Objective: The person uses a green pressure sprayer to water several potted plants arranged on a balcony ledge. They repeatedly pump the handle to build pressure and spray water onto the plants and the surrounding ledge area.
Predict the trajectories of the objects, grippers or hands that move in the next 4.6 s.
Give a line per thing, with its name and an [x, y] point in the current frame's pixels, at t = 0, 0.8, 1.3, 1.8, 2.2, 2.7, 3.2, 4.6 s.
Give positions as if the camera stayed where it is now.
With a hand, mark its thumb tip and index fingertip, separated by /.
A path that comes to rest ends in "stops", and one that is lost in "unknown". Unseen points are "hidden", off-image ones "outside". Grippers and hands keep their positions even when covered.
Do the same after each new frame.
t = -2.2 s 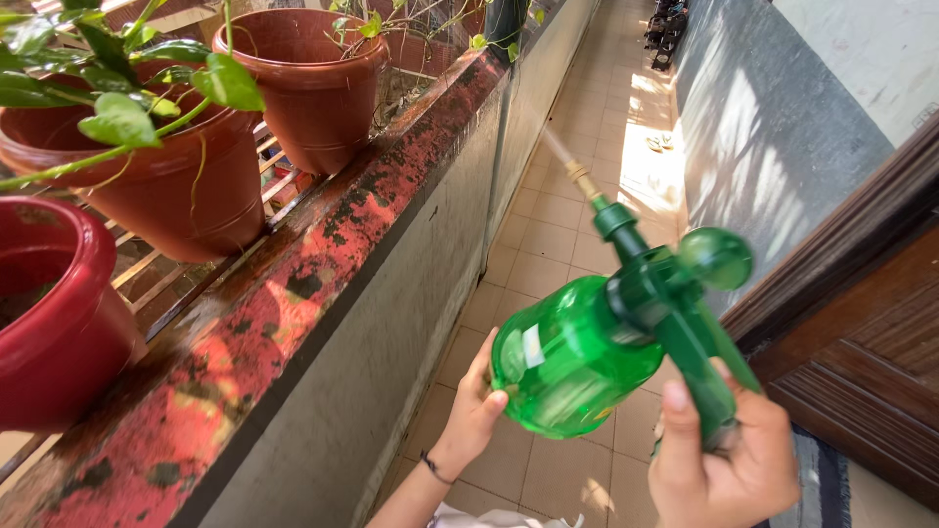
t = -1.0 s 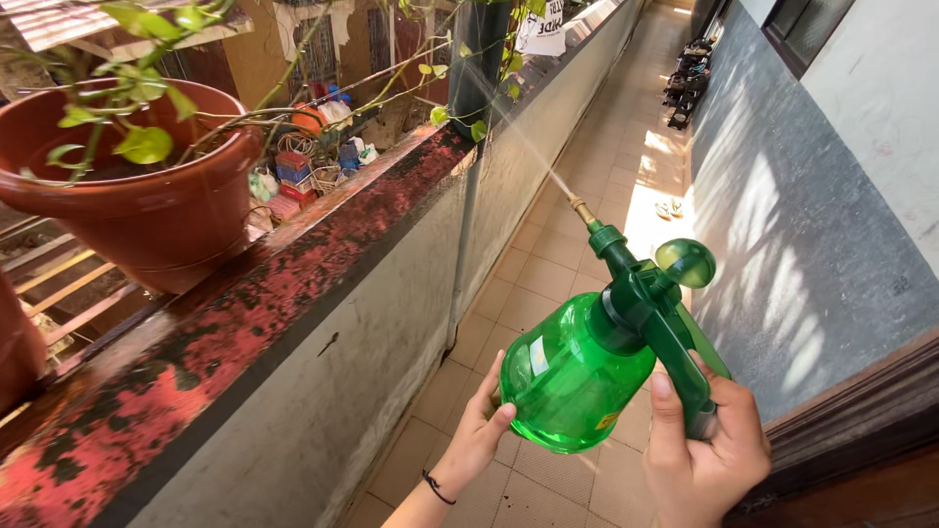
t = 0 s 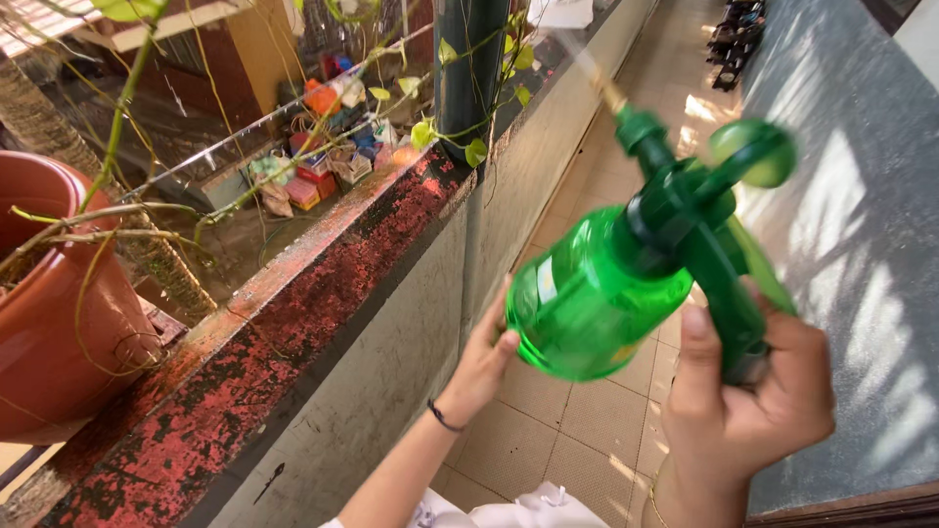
green pressure sprayer: [631, 261] [635, 240] [697, 237] [606, 292] [542, 329] [526, 341] [636, 308] [639, 102]
left hand: [515, 338]/[510, 277] [551, 316]/[532, 278] [589, 299]/[576, 261] [545, 367]/[519, 326] [519, 417]/[478, 378] [513, 428]/[463, 394] [591, 386]/[563, 356] [597, 190]/[546, 175]
right hand: [698, 309]/[735, 303] [703, 258]/[729, 253] [776, 249]/[798, 251] [673, 301]/[687, 289] [608, 335]/[620, 311] [592, 342]/[602, 317] [688, 301]/[700, 289] [715, 95]/[722, 87]

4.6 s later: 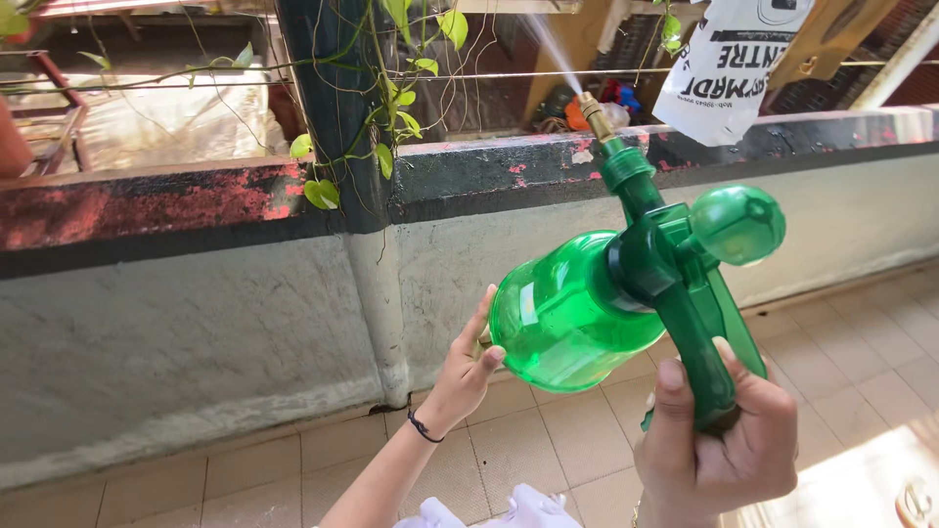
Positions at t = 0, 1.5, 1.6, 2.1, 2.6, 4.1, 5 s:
green pressure sprayer: [613, 286] [722, 168] [730, 166] [808, 177] [810, 223] [747, 105] outside
left hand: [499, 353]/[490, 291] [642, 264]/[583, 228] [650, 262]/[593, 227] [714, 265]/[658, 229] [737, 299]/[686, 268] [631, 233]/[564, 177] [601, 75]/[551, 12]
right hand: [672, 364]/[713, 361] [811, 195]/[836, 180] [824, 192]/[847, 182] [902, 202]/[919, 200] [895, 231]/[909, 226] [871, 150]/[886, 136] [904, 21]/[927, 11]

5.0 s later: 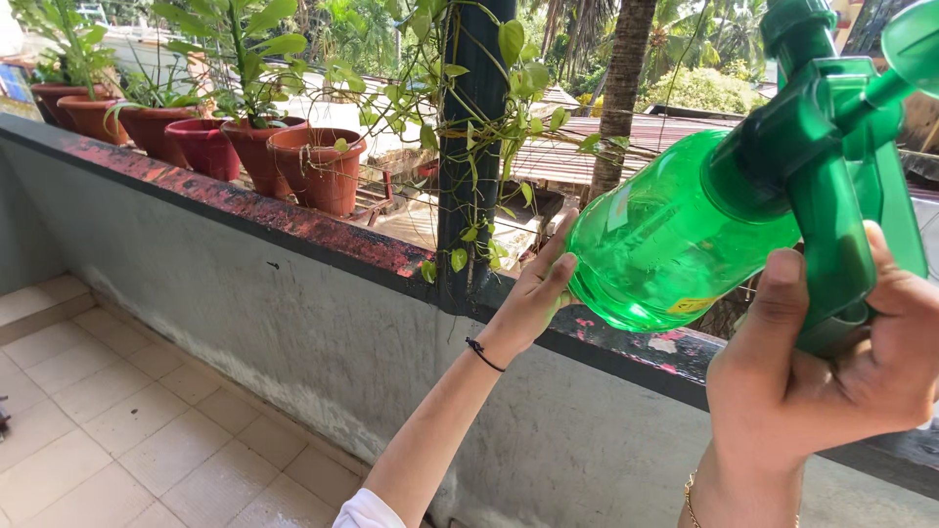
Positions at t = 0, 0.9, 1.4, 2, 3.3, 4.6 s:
green pressure sprayer: [722, 198] [697, 226] [483, 405] [211, 476] [28, 309] outside
left hand: [570, 258]/[571, 214] [569, 309]/[567, 262] [411, 477]/[408, 424] [224, 474]/[225, 438] [41, 300]/[19, 296] outside
right hand: [773, 278]/[819, 280] [787, 286]/[782, 288] [510, 397]/[531, 352] [225, 459]/[218, 428] [119, 233]/[116, 231] outside

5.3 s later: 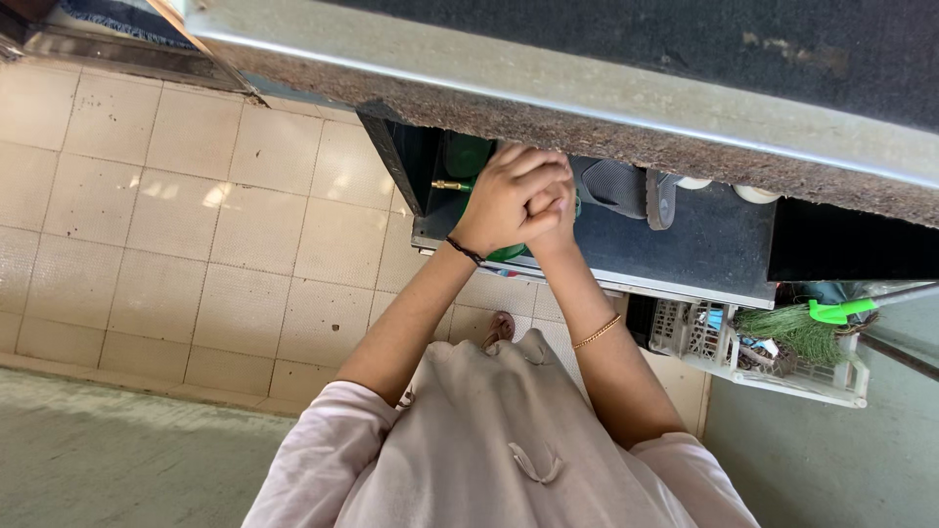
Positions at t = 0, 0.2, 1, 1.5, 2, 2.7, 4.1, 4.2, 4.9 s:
left hand: [559, 205]/[563, 172] [571, 194]/[571, 166] [594, 203]/[595, 176] [620, 198]/[622, 137] [604, 204]/[592, 142] [568, 207]/[538, 143] outside outside outside
right hand: [523, 166]/[527, 160] [528, 178]/[534, 172] [541, 182]/[553, 146] [569, 151]/[580, 125] [560, 169]/[556, 142] [511, 170]/[509, 142] outside unknown

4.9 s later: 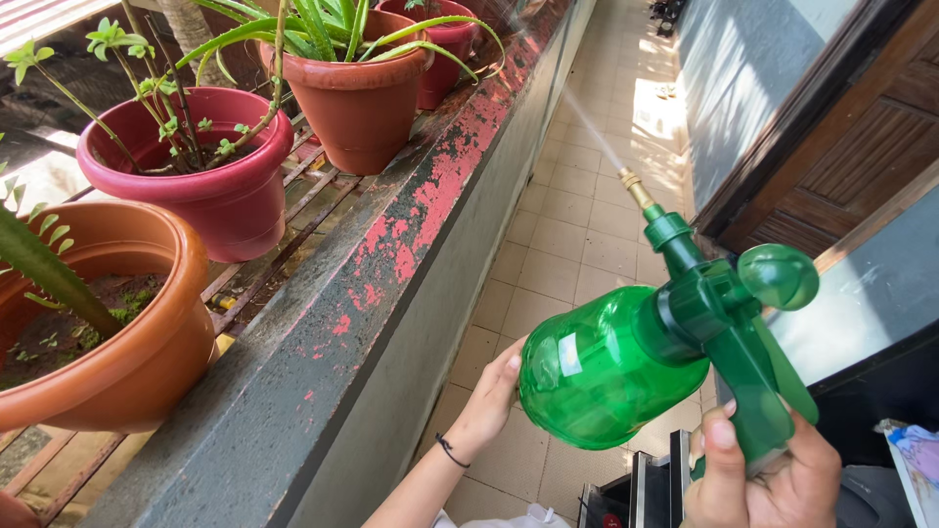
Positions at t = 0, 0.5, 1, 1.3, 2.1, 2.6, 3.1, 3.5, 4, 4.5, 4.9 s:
green pressure sprayer: [646, 345] [680, 320] [677, 307] [664, 274] [653, 181] [677, 126] [685, 112] [673, 93] [666, 54] [676, 31] [697, 17]
left hand: [516, 356]/[543, 334] [542, 330]/[565, 313] [550, 320]/[569, 308] [554, 293]/[576, 285] [557, 205]/[575, 206] [589, 159]/[600, 161] [609, 142]/[619, 146] [605, 125]/[613, 131] [599, 81]/[604, 89] [619, 63]/[621, 67] [638, 49]/[639, 55]
right hand: [724, 420]/[775, 398] [757, 377]/[806, 366] [741, 358]/[781, 347] [718, 308]/[751, 299] [684, 194]/[715, 189] [717, 125]/[740, 116] [727, 106]/[746, 98] [712, 84]/[730, 77] [698, 57]/[720, 44] [709, 24]/[727, 9] [732, 10]/[745, 5]

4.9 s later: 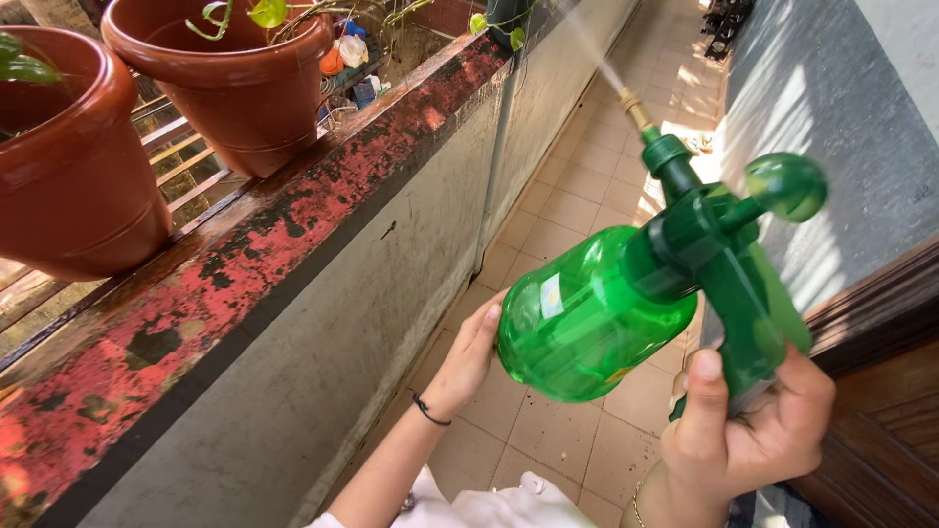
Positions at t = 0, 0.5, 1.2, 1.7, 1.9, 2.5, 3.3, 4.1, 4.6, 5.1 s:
green pressure sprayer: [634, 283] [632, 225] [643, 130] [660, 107] [689, 63] [687, 64] [719, 45] outside outside [718, 52]
left hand: [495, 306]/[523, 289] [504, 255]/[529, 244] [530, 167]/[554, 168] [548, 152]/[567, 152] [558, 116]/[580, 118] [557, 120]/[577, 120] [579, 95]/[605, 102] [660, 57]/[628, 8] [676, 60]/[636, 23] [666, 134]/[616, 113]
right hand: [709, 354]/[755, 342] [699, 275]/[736, 268] [687, 157]/[722, 149] [712, 107]/[744, 98] [739, 74]/[779, 67] [740, 74]/[779, 67] [772, 43]/[818, 37] outside outside [777, 37]/[801, 22]

